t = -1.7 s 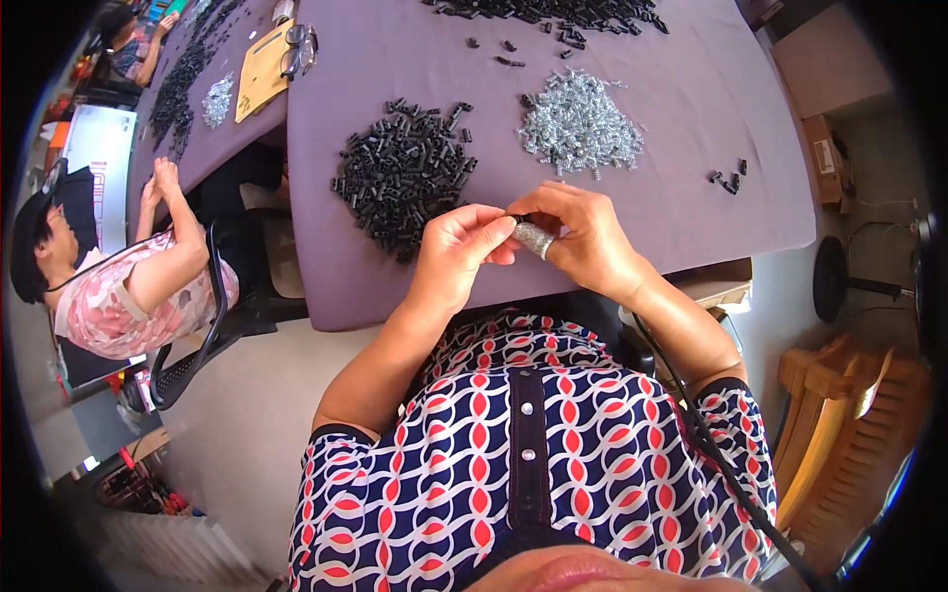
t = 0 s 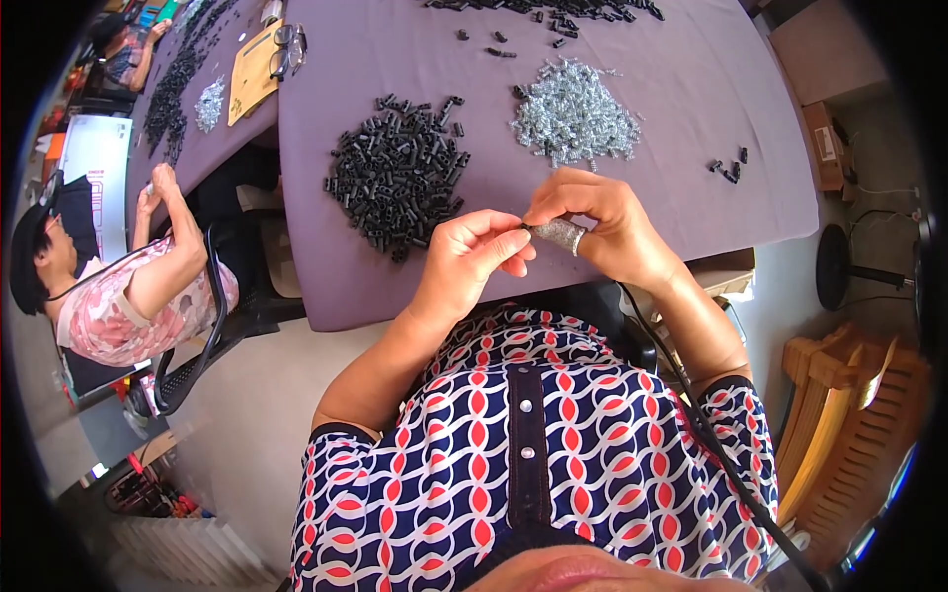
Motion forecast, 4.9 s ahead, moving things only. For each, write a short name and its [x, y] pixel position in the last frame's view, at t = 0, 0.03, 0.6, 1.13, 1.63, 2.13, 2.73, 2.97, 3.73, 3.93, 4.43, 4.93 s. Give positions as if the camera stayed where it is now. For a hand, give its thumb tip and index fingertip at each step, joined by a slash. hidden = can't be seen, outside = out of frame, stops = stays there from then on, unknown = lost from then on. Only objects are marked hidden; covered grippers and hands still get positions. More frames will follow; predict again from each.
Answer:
small black plastic clip piece: [524, 226] [524, 229] [532, 239] [529, 245] [525, 222] [538, 234] [538, 239] [542, 241] hidden hidden hidden hidden
left hand: [514, 229]/[523, 223] [515, 231]/[524, 225] [526, 242]/[532, 252] [534, 257]/[533, 247] [523, 230]/[528, 225] [522, 227]/[540, 226] [522, 232]/[540, 229] [525, 232]/[547, 232] [506, 232]/[515, 215] [512, 233]/[520, 216] [458, 178]/[454, 157] [446, 111]/[438, 102]
right hand: [556, 230]/[537, 218] [560, 233]/[538, 222] [563, 251]/[527, 227] [562, 249]/[543, 228] [544, 254]/[531, 183] [526, 256]/[516, 202] [527, 260]/[517, 197] [532, 258]/[521, 205] [824, 191]/[823, 182] [834, 182]/[831, 172] [721, 167]/[727, 141] [733, 179]/[725, 149]

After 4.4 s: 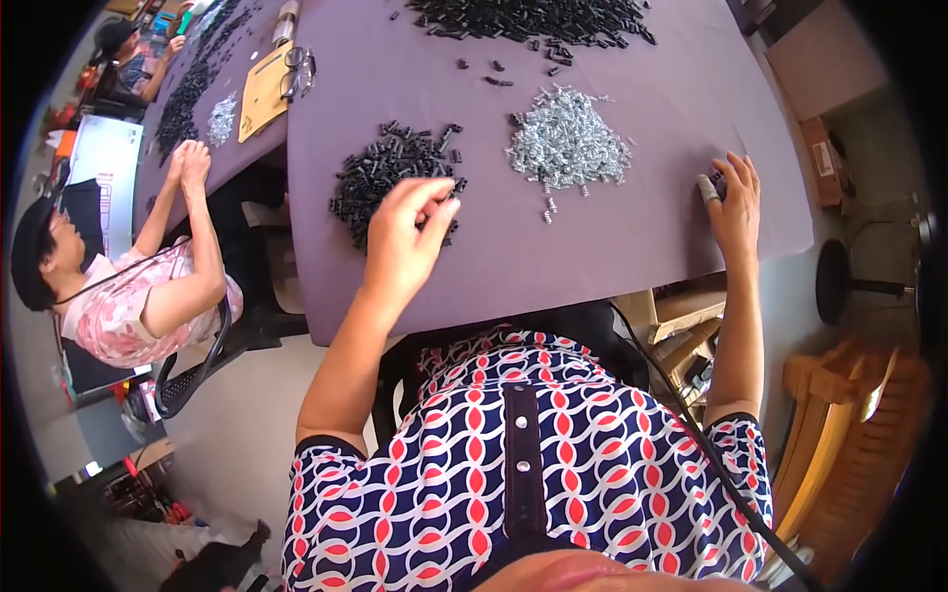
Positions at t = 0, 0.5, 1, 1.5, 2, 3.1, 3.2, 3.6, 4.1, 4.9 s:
small black plastic clip piece: hidden hidden hidden hidden [478, 156] [533, 250] [537, 251] [532, 250] [528, 242] [520, 247]
left hand: [454, 202]/[450, 182] [445, 136]/[437, 128] [460, 159]/[454, 148] [466, 159]/[468, 152] [476, 166]/[471, 155] [531, 258]/[533, 241] [531, 260]/[534, 243] [530, 259]/[529, 241] [525, 249]/[530, 235] [519, 254]/[520, 245]
right hand: [713, 185]/[719, 160] [725, 196]/[716, 167] [588, 233]/[565, 208] [590, 237]/[563, 208] [581, 210]/[566, 189] [552, 250]/[546, 233] [552, 252]/[548, 235] [544, 260]/[545, 247] [545, 254]/[543, 236] [506, 80]/[503, 74]

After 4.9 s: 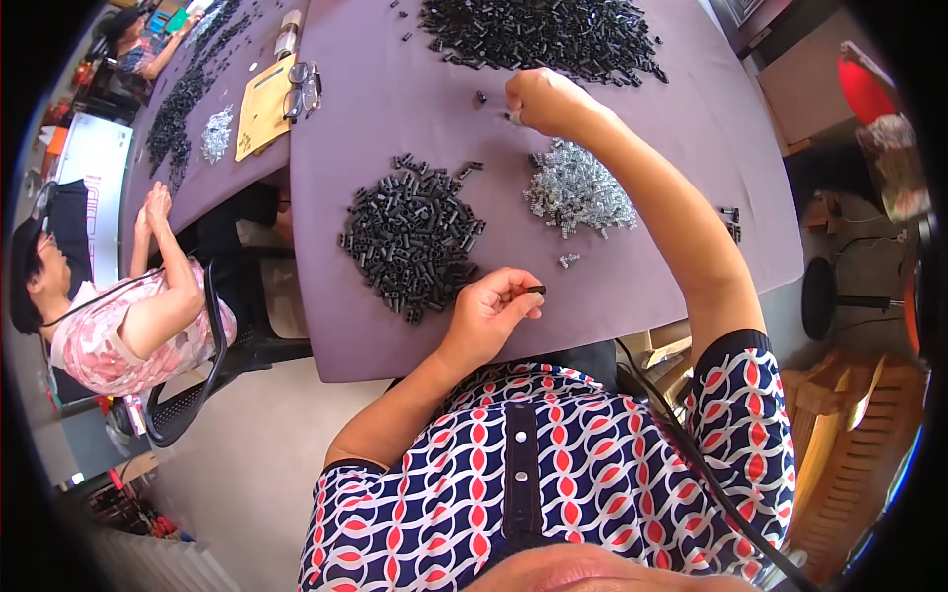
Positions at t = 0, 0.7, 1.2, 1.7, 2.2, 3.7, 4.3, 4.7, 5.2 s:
small black plastic clip piece: [536, 290] [528, 271] [556, 297] [560, 311] [556, 297] [571, 322] [657, 264] [690, 240] [705, 253]
small black plastic clip piece: [511, 114] [543, 206] [566, 289] [565, 312] [559, 288] [576, 311] [660, 258] [693, 235] [708, 249]
left hand: [535, 298]/[536, 288] [518, 274]/[521, 267] [541, 296]/[544, 287] [541, 305]/[548, 302] [538, 297]/[543, 291] [544, 284]/[569, 297] [553, 310]/[567, 309] [464, 170]/[456, 155] [475, 177]/[470, 166]
right hand: [524, 115]/[520, 107] [556, 249]/[553, 244] [571, 292]/[563, 285] [581, 311]/[569, 305] [573, 314]/[560, 253] [549, 323]/[549, 281] [553, 328]/[550, 282] [678, 238]/[695, 207] [601, 270]/[581, 249]

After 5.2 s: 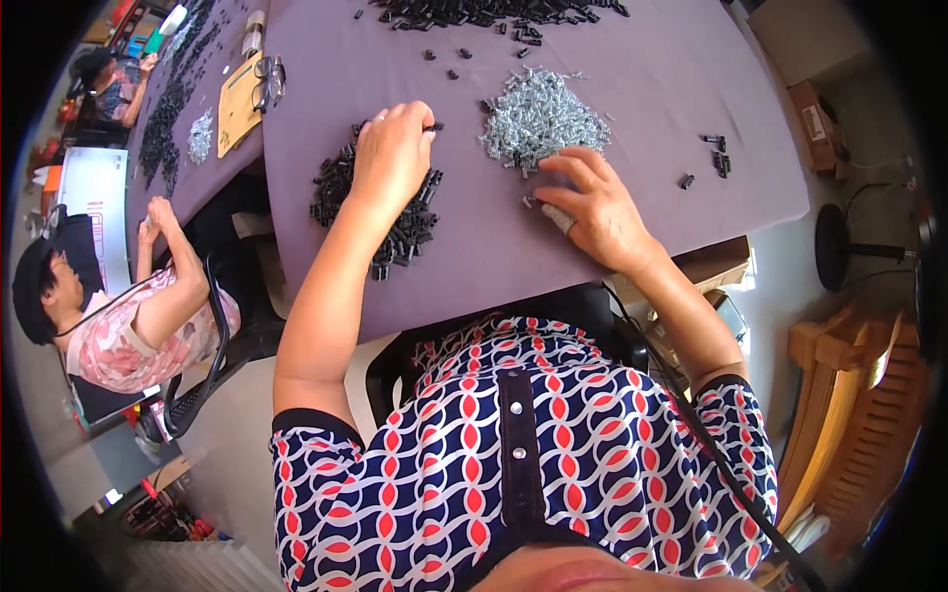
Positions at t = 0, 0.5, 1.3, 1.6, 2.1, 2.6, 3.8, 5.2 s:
small black plastic clip piece: hidden [496, 204] [493, 215] [503, 216] [510, 231] [511, 231] [499, 224] [485, 219]
small black plastic clip piece: [452, 74] [452, 74] [452, 74] [452, 74] [452, 74] [452, 74] [505, 225] [521, 261]
left hand: [430, 132]/[424, 122] [497, 213]/[493, 202] [486, 222]/[494, 213] [494, 221]/[503, 213] [505, 236]/[512, 226] [498, 233]/[514, 231] [489, 228]/[498, 224] [477, 223]/[484, 218]
right hand: [572, 209]/[545, 189] [551, 181]/[533, 165] [568, 175]/[545, 162] [528, 221]/[519, 206] [521, 235]/[519, 223] [519, 242]/[518, 227] [511, 234]/[511, 221] [548, 226]/[532, 201]

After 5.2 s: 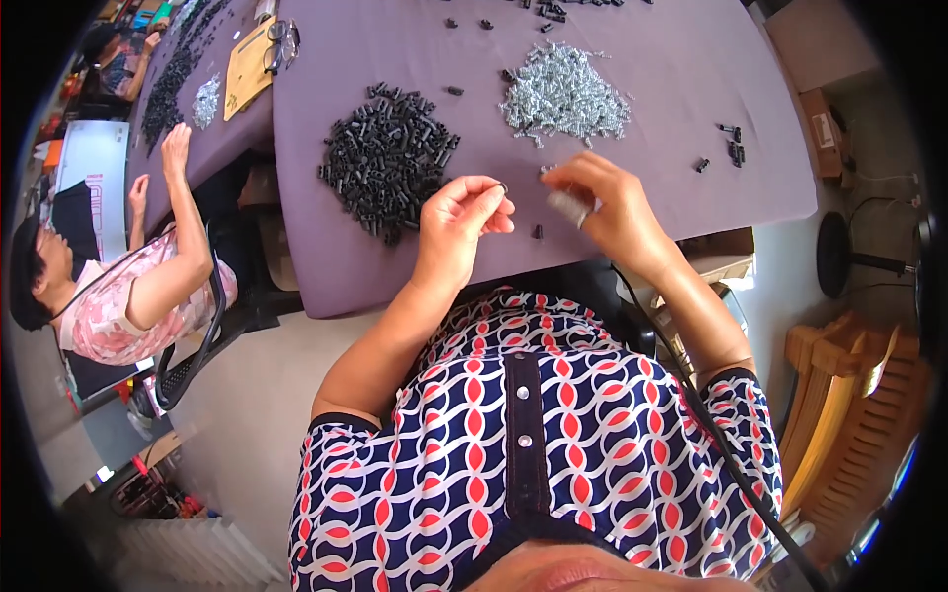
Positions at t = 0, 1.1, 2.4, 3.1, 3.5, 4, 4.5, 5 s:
small black plastic clip piece: [502, 188] [516, 194] [519, 185] [531, 211] [530, 219] [605, 179] [654, 170] [696, 163]
small black plastic clip piece: [538, 232] [529, 196] [523, 178] [538, 200] [536, 207] [608, 175] [657, 166] [699, 160]
left hand: [494, 191]/[501, 188] [502, 200]/[514, 194] [509, 190]/[515, 184] [512, 199]/[536, 206] [516, 205]/[537, 209] [522, 205]/[514, 179] [464, 98]/[463, 86] [450, 102]/[459, 90]
right hand: [567, 199]/[552, 172] [544, 200]/[531, 189] [531, 217]/[517, 145] [526, 229]/[514, 178] [521, 239]/[511, 181] [592, 191]/[596, 142] [642, 172]/[621, 131] [587, 184]/[547, 157]

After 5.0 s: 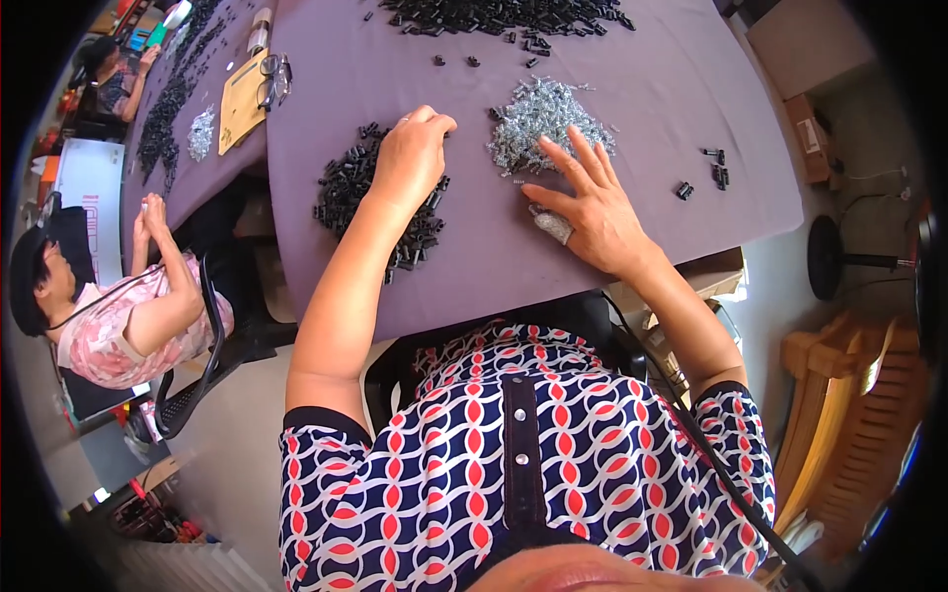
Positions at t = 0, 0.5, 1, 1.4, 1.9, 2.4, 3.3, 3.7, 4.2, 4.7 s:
small black plastic clip piece: [444, 134] [444, 134] [444, 134] [438, 136] [485, 237] [512, 258] [481, 257] [475, 249] [504, 242] [509, 253]
left hand: [440, 138]/[448, 126] [479, 163]/[485, 146] [414, 137]/[416, 126] [439, 139]/[434, 130] [487, 246]/[495, 226] [511, 264]/[514, 250] [494, 264]/[497, 251] [488, 249]/[494, 238] [512, 249]/[512, 238] [514, 260]/[517, 251]
right hand: [574, 216]/[535, 192] [529, 188]/[527, 181] [551, 219]/[554, 211] [546, 207]/[546, 200] [546, 250]/[544, 242] [538, 262]/[530, 244] [533, 177]/[519, 164] [535, 196]/[531, 185] [529, 244]/[520, 228] [545, 258]/[532, 246]

